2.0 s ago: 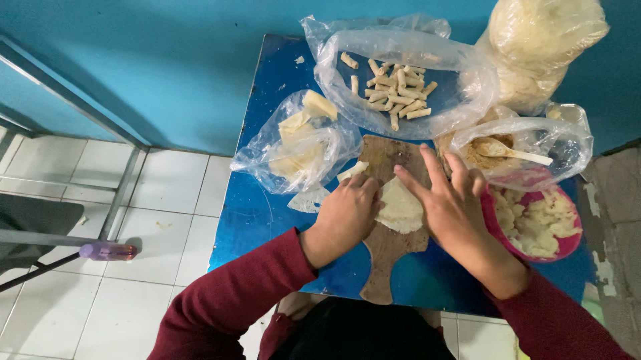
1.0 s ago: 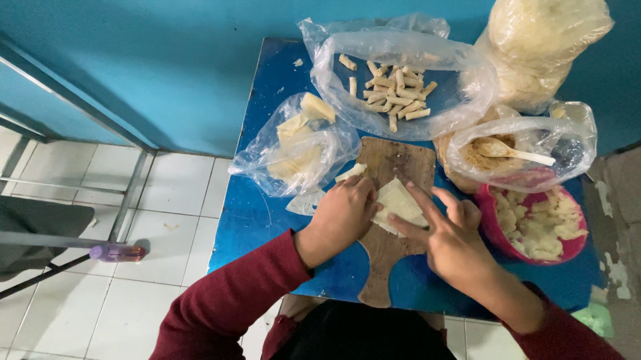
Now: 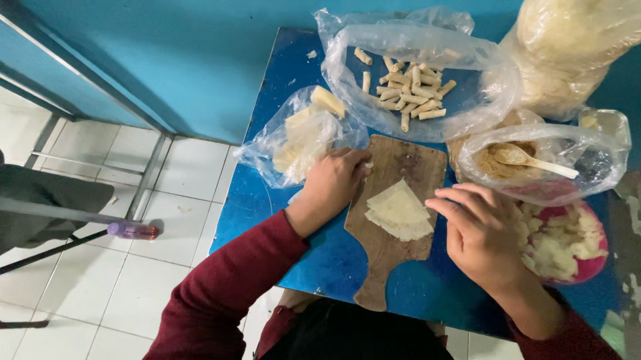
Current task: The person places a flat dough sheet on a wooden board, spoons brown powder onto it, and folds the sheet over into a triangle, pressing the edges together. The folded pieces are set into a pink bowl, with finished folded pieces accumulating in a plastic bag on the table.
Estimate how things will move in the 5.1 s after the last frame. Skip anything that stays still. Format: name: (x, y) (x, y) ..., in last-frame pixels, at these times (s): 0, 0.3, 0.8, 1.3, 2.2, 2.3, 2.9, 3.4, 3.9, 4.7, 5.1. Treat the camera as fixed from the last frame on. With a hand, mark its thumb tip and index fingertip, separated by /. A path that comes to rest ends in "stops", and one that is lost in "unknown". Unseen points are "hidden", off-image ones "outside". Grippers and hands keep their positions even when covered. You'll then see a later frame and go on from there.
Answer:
white plastic spoon: (530, 161) (530, 161) (530, 161) (530, 161) (535, 163) (534, 163) (528, 155) (538, 165) (480, 202) (427, 222) (577, 160)
triangular dough sheet: (399, 206) (399, 206) (399, 206) (400, 211) (409, 211) stops
small dough scrap: (367, 166) (373, 191) (404, 200) (399, 206) hidden hidden hidden hidden hidden hidden hidden
left hand: (367, 167)/(367, 157) (380, 177)/(377, 173) (402, 202)/(405, 201) (389, 205)/(387, 193) (363, 191)/(360, 185) (368, 190)/(361, 185) (398, 221)/(403, 207) (402, 222)/(400, 209) (387, 209)/(385, 191) (390, 212)/(387, 204) (404, 214)/(409, 199)
right hand: (449, 211)/(432, 201) (440, 213)/(437, 200) (416, 227)/(422, 211) (410, 224)/(411, 215) (539, 183)/(543, 182) (549, 178)/(555, 174) (536, 156)/(536, 150) (569, 167)/(561, 162) (518, 209)/(507, 201) (459, 253)/(448, 237) (591, 198)/(585, 183)

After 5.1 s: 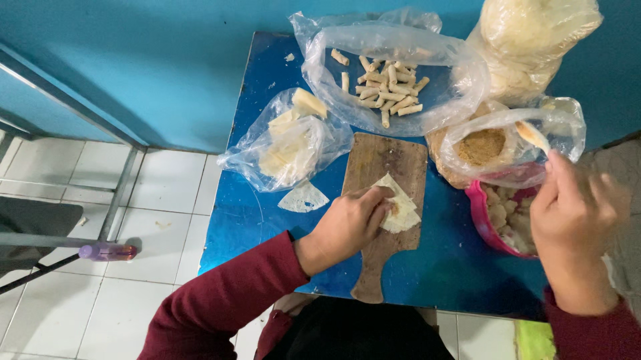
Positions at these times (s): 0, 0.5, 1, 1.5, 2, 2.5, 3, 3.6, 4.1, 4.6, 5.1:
white plastic spoon: (540, 143) (518, 143) (520, 152) stops
triangular dough sheet: (397, 204) (397, 208) (397, 206) (395, 203) (391, 201) (387, 197) (385, 191) (388, 198) stops
left hand: (387, 208)/(391, 193) (378, 212)/(393, 181) (377, 211)/(393, 178) (386, 204)/(393, 196) (383, 214)/(388, 207) (374, 224)/(382, 204) (369, 210)/(372, 201) (372, 229)/(383, 216) (370, 229)/(378, 214) (371, 222)/(380, 214) (364, 226)/(372, 211)
right hand: (554, 178)/(547, 165) (530, 163)/(515, 153) (415, 218)/(424, 212) (413, 210)/(418, 200) (398, 212)/(405, 201) (401, 220)/(397, 213) (391, 209)/(395, 205) (396, 222)/(396, 216) (399, 225)/(394, 217) (399, 217)/(395, 212) (397, 211)/(394, 207)

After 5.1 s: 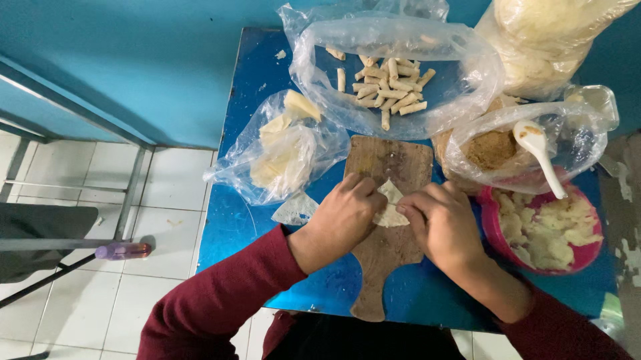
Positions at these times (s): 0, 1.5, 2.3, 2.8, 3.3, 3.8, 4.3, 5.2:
white plastic spoon: (539, 154) (539, 154) (532, 136) (521, 134) (522, 128) (515, 131) (463, 175) (541, 145)
triangular dough sheet: (391, 198) (396, 179) (378, 101) hidden hidden hidden hidden hidden
left hand: (370, 224)/(378, 209) (387, 190)/(389, 157) (382, 111)/(381, 73) (370, 172)/(361, 162) (377, 180)/(367, 173) (378, 186)/(368, 178) (376, 187)/(367, 180) (379, 188)/(378, 176)
right hand: (404, 209)/(401, 205) (417, 187)/(401, 156) (521, 154)/(533, 131) (520, 156)/(527, 130) (532, 122)/(528, 122) (544, 124)/(534, 120) (497, 172)/(487, 165) (567, 167)/(558, 156)

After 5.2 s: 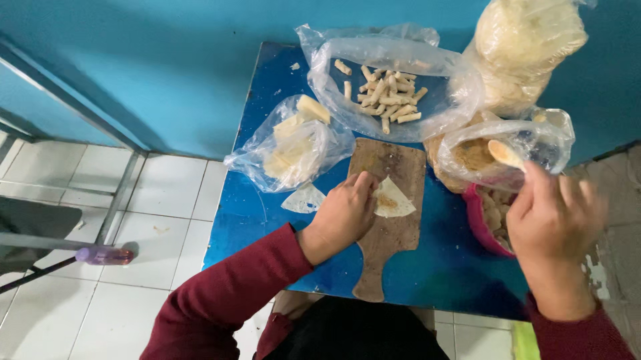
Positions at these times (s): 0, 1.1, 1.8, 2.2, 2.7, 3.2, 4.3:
right hand: (535, 182)/(527, 172) (481, 253)/(496, 242) (422, 210)/(397, 186) (423, 208)/(412, 197) (418, 196)/(390, 173) (429, 192)/(394, 174) (436, 219)/(422, 202)

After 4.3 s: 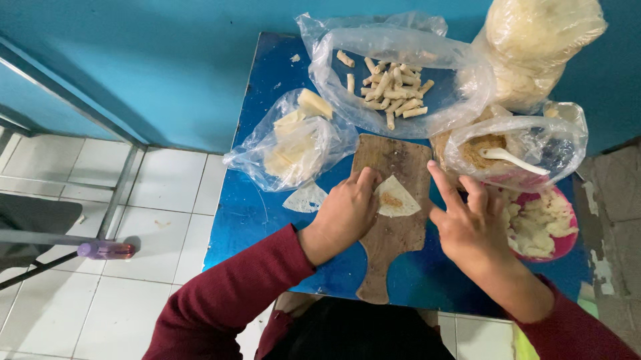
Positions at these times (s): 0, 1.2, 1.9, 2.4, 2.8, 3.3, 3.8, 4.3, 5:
left hand: (373, 196)/(375, 180) (387, 201)/(388, 185) (378, 214)/(389, 204) (385, 213)/(387, 199) (387, 196)/(383, 186) (386, 203)/(386, 192) (380, 203)/(384, 199) (378, 208)/(381, 198) (374, 196)/(382, 186)
right hand: (441, 214)/(427, 197) (410, 209)/(414, 199) (396, 208)/(404, 199) (405, 206)/(407, 203) (400, 199)/(410, 197) (396, 201)/(396, 196) (396, 203)/(401, 198) (399, 200)/(399, 197) (401, 194)/(395, 186)

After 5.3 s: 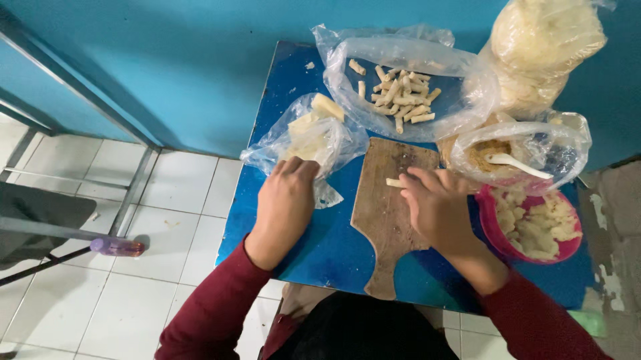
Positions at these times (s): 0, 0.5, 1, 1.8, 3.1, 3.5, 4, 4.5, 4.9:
stack of dough sheets: hidden (314, 154) (312, 153) (301, 145) (390, 186) (390, 195) (398, 192) (393, 206) (361, 189)
thin pale dough sheet: hidden hidden hidden hidden hidden hidden hidden (401, 202) (394, 188)
clear plastic bag of dough sheets: (307, 139) (317, 145) (311, 142) (299, 141) (296, 152) stops
left hand: (304, 182)/(316, 167) (320, 195)/(334, 176) (296, 160)/(292, 148) (296, 131)/(287, 124) (382, 183)/(388, 168) (379, 190)/(389, 183) (392, 210)/(394, 199) (385, 206)/(390, 203) (351, 185)/(360, 181)
right hand: (405, 194)/(402, 179) (399, 183)/(402, 177) (406, 135)/(428, 86) (396, 177)/(401, 139) (405, 189)/(405, 168) (411, 200)/(412, 176) (402, 216)/(400, 204) (408, 207)/(411, 202) (409, 192)/(413, 180)

